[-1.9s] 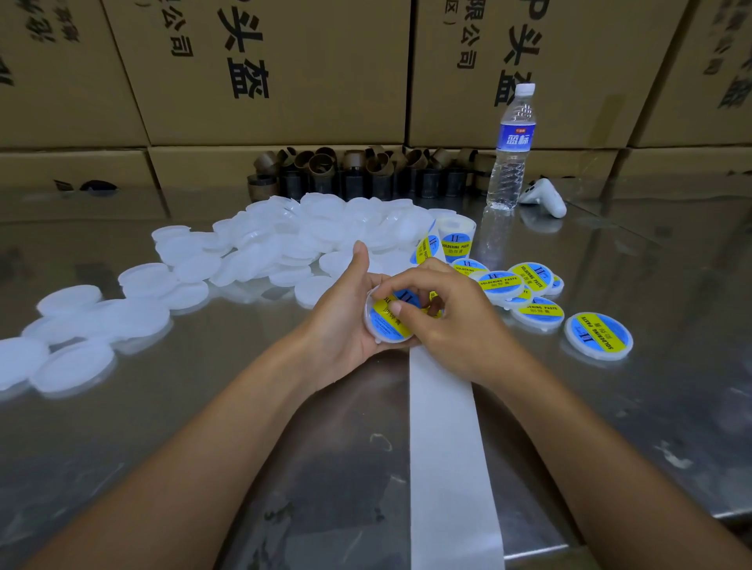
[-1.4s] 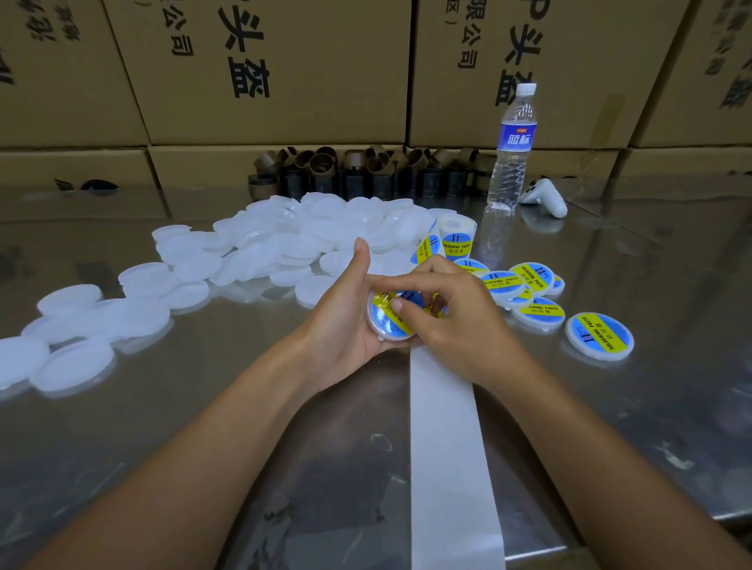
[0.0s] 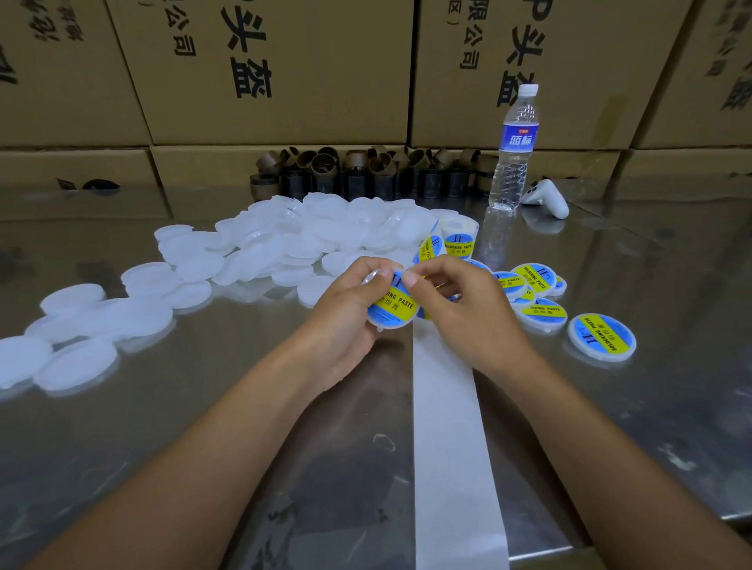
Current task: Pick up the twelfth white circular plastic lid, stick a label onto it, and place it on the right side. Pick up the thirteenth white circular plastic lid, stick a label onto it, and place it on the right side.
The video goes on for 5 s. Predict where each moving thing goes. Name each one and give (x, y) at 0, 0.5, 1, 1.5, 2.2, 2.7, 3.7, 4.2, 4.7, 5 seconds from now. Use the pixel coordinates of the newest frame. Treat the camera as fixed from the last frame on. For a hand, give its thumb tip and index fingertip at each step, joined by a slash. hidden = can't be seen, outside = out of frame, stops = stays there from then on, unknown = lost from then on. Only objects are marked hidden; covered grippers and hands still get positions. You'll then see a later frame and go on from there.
white plastic lid: (391, 299) (393, 293) (409, 275) (401, 271) (521, 275) (506, 267) stops
white plastic lid: (316, 290) (316, 290) (316, 290) (316, 290) (316, 290) (338, 299) (400, 257) (412, 279) (395, 283) (396, 286)
round blue and yellow label: (392, 299) (395, 292) (409, 273) (401, 270) (521, 273) (506, 264) stops
left hand: (391, 268)/(402, 275) (390, 265)/(393, 270) (403, 283)/(404, 273) (403, 288)/(402, 273) (336, 291)/(333, 269) (348, 302)/(345, 278) (416, 286)/(377, 222) (387, 249)/(372, 231) (382, 269)/(382, 249) (381, 265)/(388, 254)
right hand: (402, 273)/(403, 275) (385, 298)/(392, 287) (424, 263)/(417, 256) (409, 279)/(413, 252) (520, 271)/(531, 256) (514, 264)/(527, 250) (409, 267)/(416, 261) (424, 264)/(404, 244) (401, 283)/(406, 258) (411, 280)/(411, 270)

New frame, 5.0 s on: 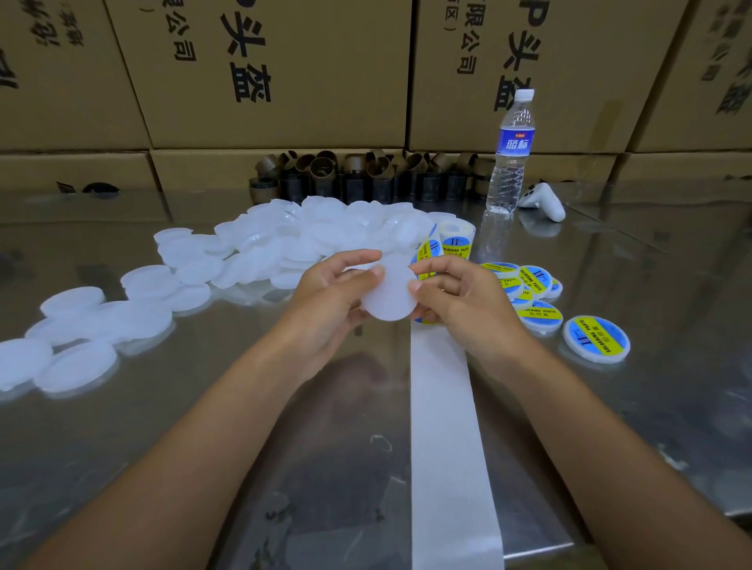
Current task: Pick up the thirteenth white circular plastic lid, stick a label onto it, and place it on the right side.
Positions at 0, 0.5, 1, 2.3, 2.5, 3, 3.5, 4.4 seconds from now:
white plastic lid: (389, 289) (388, 312) (377, 300) (363, 312) (364, 313) (365, 313) (363, 318) (363, 311)
round blue and yellow label: (430, 311) (430, 311) (430, 311) (402, 293) (405, 297) (405, 295) (397, 304) (435, 270)
label roll with white backing strip: (444, 407) (444, 407) (444, 407) (411, 395) (410, 397) (411, 396) (405, 395) (414, 389)
left hand: (378, 268)/(385, 257) (407, 292)/(417, 286) (381, 285)/(396, 274) (399, 295)/(401, 288) (395, 301)/(403, 292) (395, 300)/(405, 290) (382, 277)/(401, 286) (376, 279)/(385, 282)
right hand: (408, 283)/(408, 273) (401, 288)/(389, 278) (459, 285)/(464, 261) (406, 287)/(405, 260) (406, 292)/(405, 262) (408, 289)/(406, 267) (409, 298)/(406, 289) (462, 269)/(450, 267)

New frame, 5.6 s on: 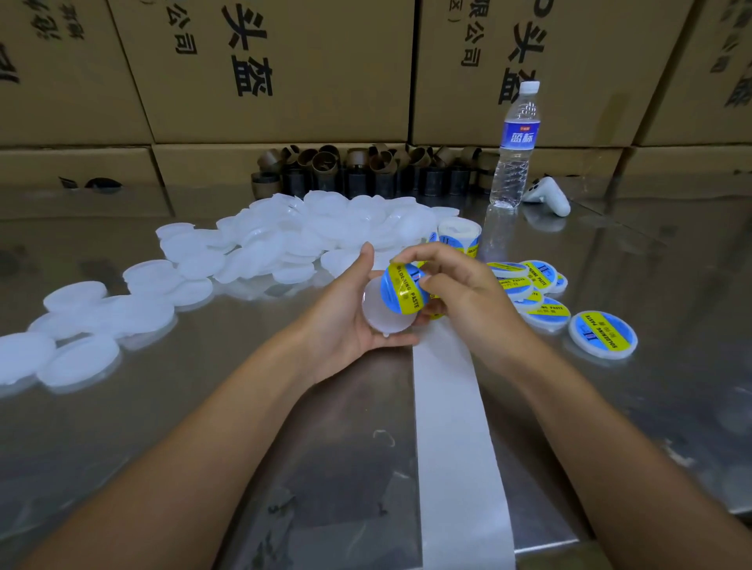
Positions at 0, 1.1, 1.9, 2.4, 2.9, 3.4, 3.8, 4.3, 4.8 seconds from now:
white plastic lid: (389, 306) (396, 314) (400, 316) (401, 312) (400, 309) (393, 293) (400, 285) (407, 271) (405, 268)
round blue and yellow label: (404, 288) (401, 314) (402, 316) (404, 312) (400, 309) (393, 293) (400, 285) (407, 270) (405, 267)
left hand: (370, 245)/(419, 278) (379, 250)/(424, 295) (388, 247)/(443, 299) (377, 242)/(442, 294) (401, 257)/(432, 290) (389, 266)/(408, 265) (405, 280)/(413, 277) (411, 286)/(409, 271) (386, 260)/(399, 269)
right hand: (419, 281)/(391, 265) (406, 294)/(375, 299) (403, 295)/(376, 298) (399, 292)/(376, 275) (403, 286)/(399, 240) (406, 270)/(410, 278) (417, 262)/(419, 276) (414, 268)/(423, 251) (414, 266)/(418, 251)

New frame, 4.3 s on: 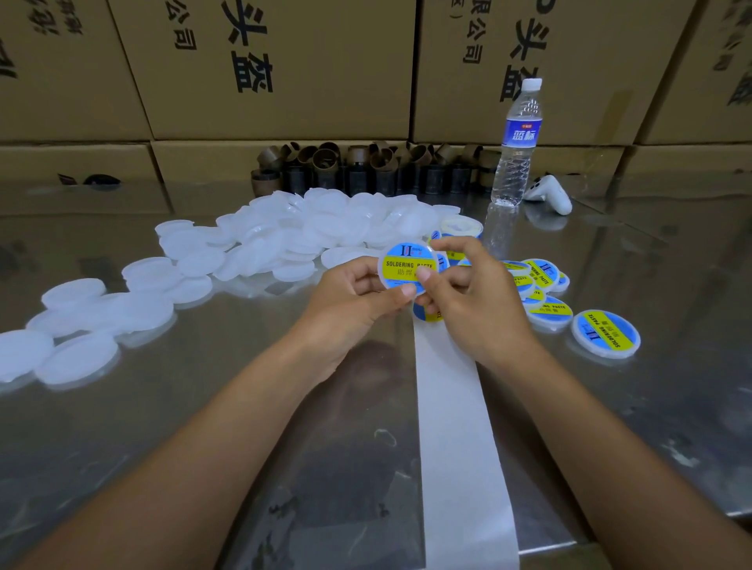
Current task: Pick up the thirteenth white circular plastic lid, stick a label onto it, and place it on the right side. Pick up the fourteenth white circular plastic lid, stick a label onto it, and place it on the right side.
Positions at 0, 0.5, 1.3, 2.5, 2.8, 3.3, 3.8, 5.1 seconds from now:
white plastic lid: (409, 269) (407, 266) (465, 235) (509, 265) (506, 263) (507, 271) stops
white plastic lid: hidden hidden (363, 268) (340, 280) (339, 283) (401, 274) (398, 270) (366, 285)
round blue and yellow label: (409, 268) (407, 265) (466, 234) (511, 262) (508, 261) (507, 270) stops
left hand: (413, 285)/(411, 269) (387, 258)/(401, 267) (352, 251)/(359, 244) (346, 291)/(350, 284) (345, 285)/(347, 301) (387, 259)/(390, 278) (381, 233)/(395, 254) (374, 261)/(387, 253)
right hand: (416, 266)/(425, 249) (416, 264)/(420, 249) (474, 250)/(473, 214) (495, 257)/(493, 230) (490, 256)/(488, 231) (412, 271)/(416, 233) (411, 277)/(416, 274) (445, 285)/(452, 259)

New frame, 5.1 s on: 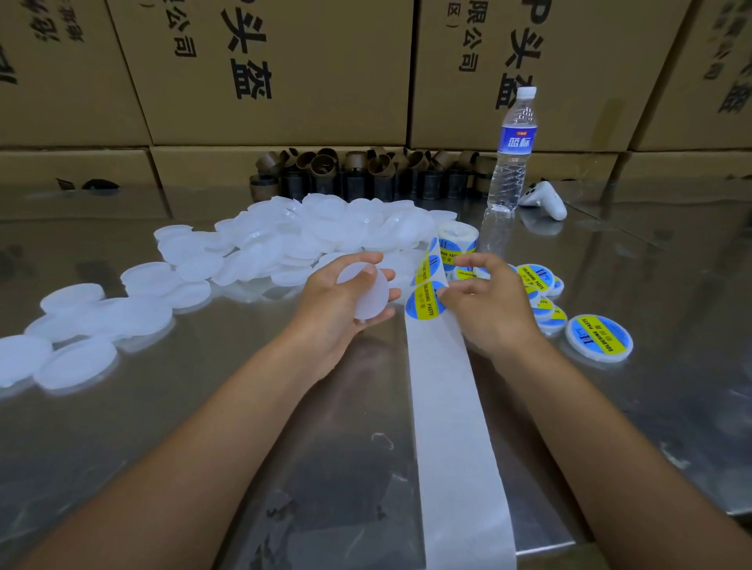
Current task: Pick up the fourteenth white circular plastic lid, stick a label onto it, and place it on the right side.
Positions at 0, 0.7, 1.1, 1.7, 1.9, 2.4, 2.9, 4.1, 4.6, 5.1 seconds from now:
white plastic lid: (363, 290) (365, 306) (370, 305) (370, 304) (370, 304) (372, 306) (371, 305) (370, 292) (388, 306) (392, 307)
round blue and yellow label: (427, 301) (407, 287) (410, 294) (410, 293) (411, 293) (411, 295) (409, 305) (425, 250) (400, 295) (397, 307)
label roll with white backing strip: (447, 400) (425, 391) (422, 395) (420, 395) (420, 395) (419, 396) (418, 395) (446, 406) stops
left hand: (371, 266)/(384, 259) (395, 290)/(399, 284) (399, 301)/(404, 284) (398, 299)/(404, 284) (393, 298)/(399, 278) (395, 300)/(403, 281) (402, 281)/(408, 279) (354, 238)/(380, 265) (368, 245)/(416, 277) (368, 242)/(418, 285)
right hand: (441, 290)/(448, 264) (428, 278)/(427, 257) (417, 291)/(413, 262) (415, 291)/(409, 264) (414, 291)/(404, 259) (414, 288)/(409, 265) (414, 296)/(415, 289) (433, 270)/(429, 230) (409, 285)/(386, 268) (404, 301)/(371, 289)

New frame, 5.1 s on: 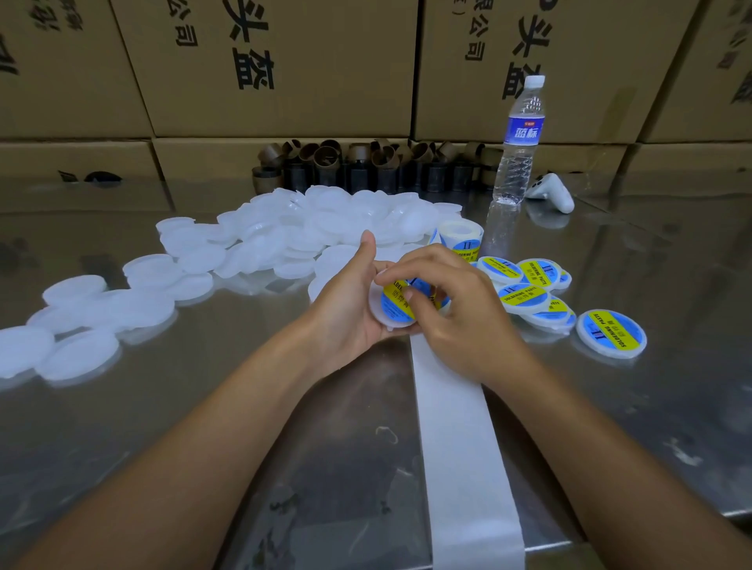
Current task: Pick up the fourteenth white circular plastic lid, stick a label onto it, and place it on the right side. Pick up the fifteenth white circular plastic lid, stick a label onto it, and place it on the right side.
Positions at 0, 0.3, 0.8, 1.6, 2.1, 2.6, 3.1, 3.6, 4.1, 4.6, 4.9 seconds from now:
white plastic lid: (396, 300) (396, 300) (396, 302) (397, 297) (394, 284) (401, 272) (418, 259) (413, 262) (413, 249) (527, 253) (514, 258)
white plastic lid: (318, 287) (318, 287) (318, 287) (318, 287) (318, 287) (318, 287) (318, 287) (318, 287) (318, 287) (318, 287) (337, 288)
round blue and yellow label: (402, 300) (400, 301) (398, 303) (397, 297) (395, 284) (401, 272) (418, 258) (413, 261) (413, 248) (527, 250) (514, 256)
left hand: (372, 233)/(423, 278) (370, 234)/(423, 279) (368, 232)/(427, 278) (377, 234)/(423, 279) (394, 251)/(415, 257) (402, 256)/(414, 265) (415, 276)/(419, 263) (392, 255)/(410, 261) (391, 250)/(403, 252) (329, 267)/(336, 257) (340, 295)/(349, 285)
right hand: (409, 293)/(375, 281) (412, 296)/(376, 289) (409, 297)/(374, 288) (407, 283)/(415, 219) (408, 259)/(418, 260) (410, 261)/(415, 272) (424, 256)/(417, 252) (417, 259)/(411, 244) (419, 261)/(429, 231) (529, 262)/(541, 252) (527, 260)/(531, 257)

